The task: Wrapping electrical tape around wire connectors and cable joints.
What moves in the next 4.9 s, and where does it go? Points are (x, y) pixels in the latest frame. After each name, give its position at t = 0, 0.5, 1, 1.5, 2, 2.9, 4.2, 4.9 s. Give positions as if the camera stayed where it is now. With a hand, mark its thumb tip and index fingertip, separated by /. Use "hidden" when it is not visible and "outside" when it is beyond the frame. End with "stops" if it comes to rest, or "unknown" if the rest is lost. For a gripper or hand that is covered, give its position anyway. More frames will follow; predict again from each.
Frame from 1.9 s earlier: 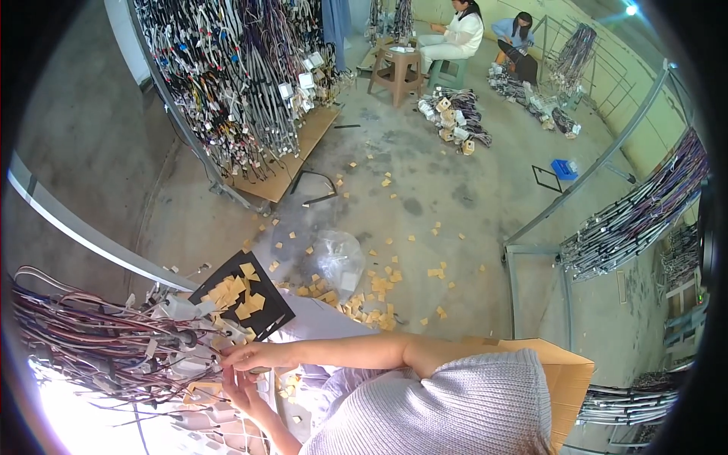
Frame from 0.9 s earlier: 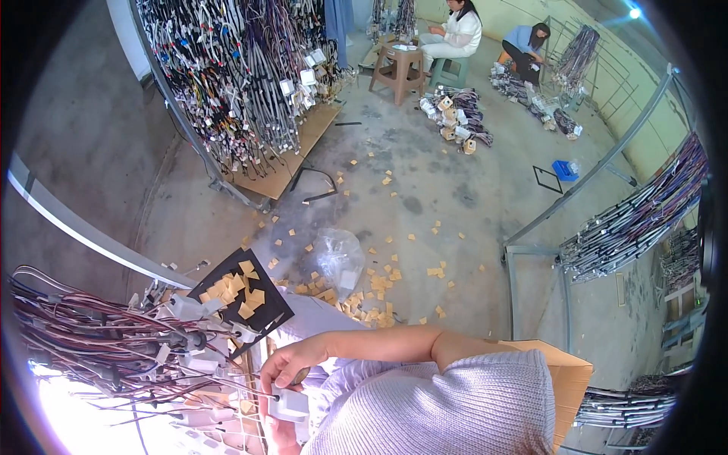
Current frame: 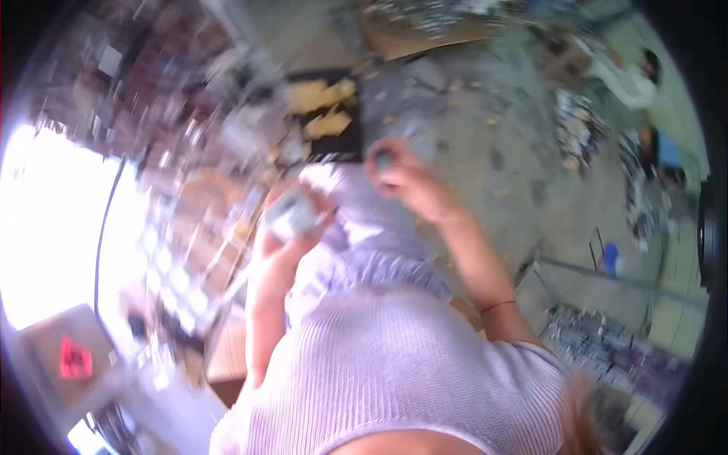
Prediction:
roll of gray electrical tape: (383, 159) (341, 206) (339, 217) (288, 215) (316, 231) (280, 223) (335, 200) (308, 217)
white square connector housing with wires: (291, 215) (313, 228) (312, 221) (326, 258) (330, 290) (313, 257) (311, 222) (294, 230)
left hand: (317, 239)/(302, 187) (331, 247)/(313, 196) (332, 231)/(306, 192) (305, 267)/(371, 255) (301, 292)/(376, 313) (304, 262)/(348, 236) (325, 224)/(317, 208) (307, 222)/(311, 212)
right hand: (381, 175)/(372, 155) (346, 246)/(326, 189) (357, 251)/(318, 205) (333, 219)/(286, 177) (361, 251)/(307, 245) (329, 223)/(284, 180) (340, 212)/(325, 202) (324, 216)/(313, 205)

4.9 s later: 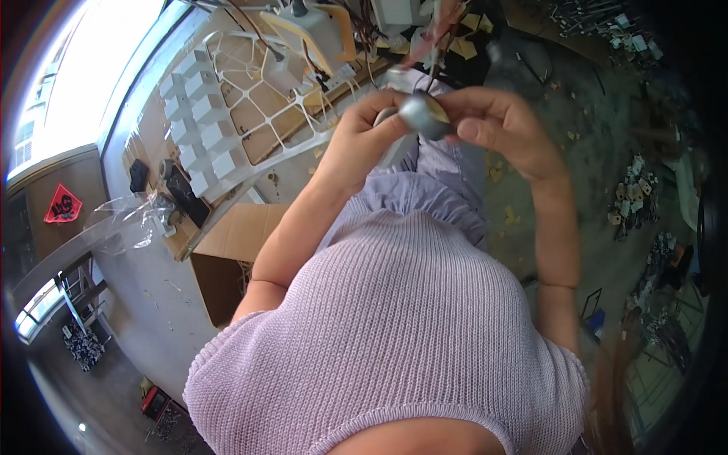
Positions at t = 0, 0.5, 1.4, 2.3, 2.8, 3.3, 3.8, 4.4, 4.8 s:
roll of gray electrical tape: (427, 116) hidden hidden hidden (530, 147) (509, 149) (498, 159) (481, 135) (457, 125)
white square connector housing with wires: (392, 121) (385, 141) (385, 214) hidden hidden hidden hidden hidden hidden
white square connector housing with wires: hidden hidden hidden (470, 164) (456, 162) (453, 147) (450, 145) (457, 191) (448, 202)
left hand: (415, 121)/(420, 113) (400, 145)/(400, 134) (386, 235)/(395, 231) (488, 186)/(484, 128) (464, 204)/(502, 154) (461, 174)/(469, 121) (463, 167)/(467, 119) (434, 170)/(487, 229) (428, 186)/(473, 249)
right hand: (451, 126)/(436, 107) (415, 144)/(420, 126) (450, 263)/(442, 249) (497, 173)/(494, 175) (544, 127)/(528, 131) (496, 169)/(507, 123) (488, 191)/(479, 130) (502, 176)/(458, 96) (483, 168)/(474, 159)

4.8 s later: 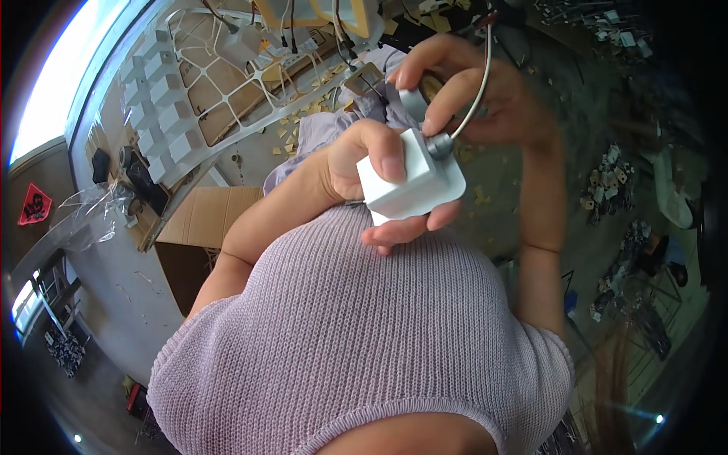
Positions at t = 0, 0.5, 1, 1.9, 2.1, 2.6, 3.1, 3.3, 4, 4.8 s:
roll of gray electrical tape: (423, 96) (456, 118) (424, 111) (427, 122) (441, 111) (401, 105) (392, 107) (396, 97) hidden hidden
white square connector housing with wires: (411, 179) (405, 113) (400, 185) (398, 174) (382, 129) (384, 173) (368, 143) (382, 162) (302, 189) hidden
left hand: (387, 161)/(439, 231) (415, 141)/(417, 117) (386, 149)/(459, 194) (410, 158)/(437, 192) (403, 134)/(413, 138) (407, 119)/(437, 158) (391, 112)/(403, 116) (404, 124)/(421, 133) (307, 211)/(319, 203) (195, 90)/(145, 95)
right hand: (451, 143)/(441, 132) (446, 131)/(432, 106) (456, 191)/(385, 91) (431, 167)/(397, 114) (441, 121)/(428, 106) (405, 105)/(390, 85) (428, 132)/(413, 113) (399, 105)/(405, 89) (464, 251)/(455, 247) outside

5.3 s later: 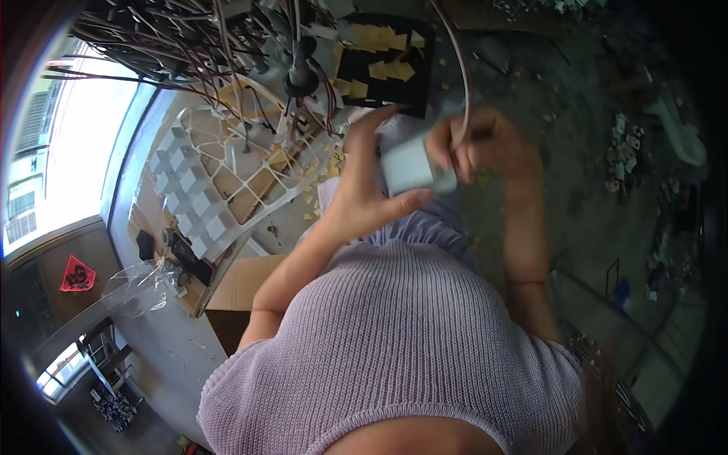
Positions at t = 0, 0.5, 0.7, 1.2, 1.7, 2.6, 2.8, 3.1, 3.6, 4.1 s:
roll of gray electrical tape: hidden (492, 120) (491, 132) (438, 158) (421, 176) (405, 135) (436, 145) (370, 154) (424, 172) (402, 132)
white square connector housing with wires: (416, 166) (435, 180) (405, 155) (400, 160) (397, 151) (401, 208) (400, 172) (404, 180) (410, 235) (401, 181)
left hand: (417, 195)/(398, 128) (446, 204)/(473, 166) (427, 176)/(433, 136) (418, 181)/(409, 133) (417, 166)/(400, 124) (393, 219)/(438, 219) (415, 194)/(427, 175) (407, 187)/(418, 166) (391, 227)/(444, 260) (409, 148)/(426, 169)
right hand: (468, 147)/(458, 154) (504, 91)/(481, 106) (491, 98)/(480, 116) (430, 185)/(426, 137) (425, 211)/(410, 134) (427, 174)/(406, 172) (436, 167)/(412, 149) (438, 165)/(405, 142) (455, 205)/(407, 177) (448, 155)/(418, 120)

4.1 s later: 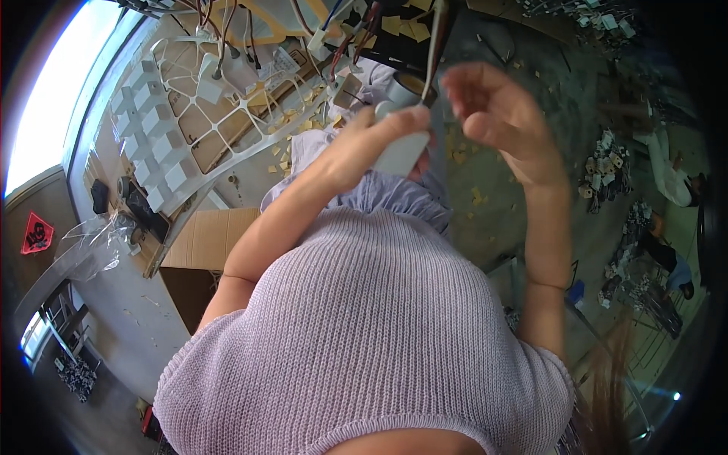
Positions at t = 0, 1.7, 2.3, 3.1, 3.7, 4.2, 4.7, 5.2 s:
roll of gray electrical tape: (411, 91) hidden hidden (563, 61) (504, 61) (479, 113) (419, 68) (406, 71)
white square connector housing with wires: (399, 144) (330, 163) hidden hidden hidden hidden hidden hidden
white square connector housing with wires: hidden hidden hidden (434, 65) (414, 72) (412, 94) (438, 167) (422, 175)
left hand: (418, 110)/(427, 137) (362, 163)/(366, 162) (201, 107)/(185, 78) (457, 46)/(482, 36) (440, 108)/(433, 34) (430, 125)/(430, 50) (438, 184)/(493, 176) (402, 186)/(481, 206)
right hand: (471, 128)/(437, 82) (377, 170)/(387, 154) outside (590, 20)/(549, 22) (482, 97)/(491, 30) (479, 155)/(450, 76) (490, 108)/(449, 9) (447, 113)/(438, 109)

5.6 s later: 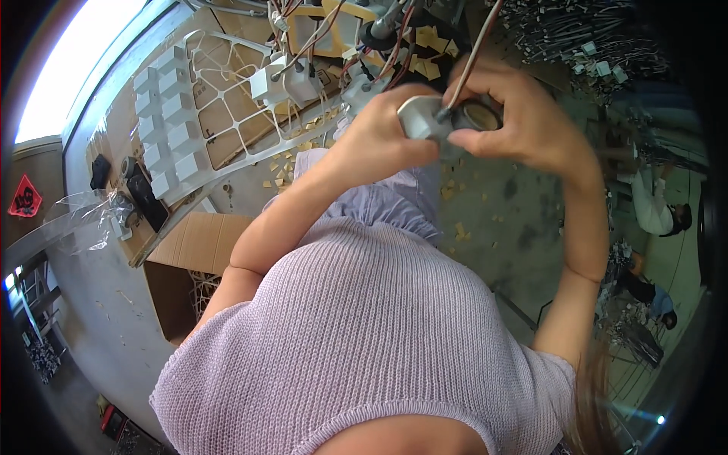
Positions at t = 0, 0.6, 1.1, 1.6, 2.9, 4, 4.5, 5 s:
roll of gray electrical tape: (478, 117) (464, 132) (429, 96) (493, 121) hidden hidden hidden (509, 133)
white square connector housing with wires: (423, 119) (442, 212) (434, 135) (419, 138) (367, 139) hidden hidden hidden
white square connector housing with wires: hidden hidden hidden hidden hidden (451, 134) (485, 209) (468, 152)
left hand: (434, 148)/(434, 116) (427, 197)/(493, 253) (451, 148)/(453, 136) (450, 144)/(453, 144) (378, 165)/(388, 125) (468, 161)/(453, 79) (462, 203)/(461, 130) (479, 180)/(463, 111)
right hand: (460, 140)/(454, 113) (508, 212)/(422, 141) (536, 110)/(467, 115) (482, 156)/(461, 113) (407, 163)/(417, 144) (498, 137)/(490, 148) (506, 177)/(500, 179) (480, 114)/(484, 111)

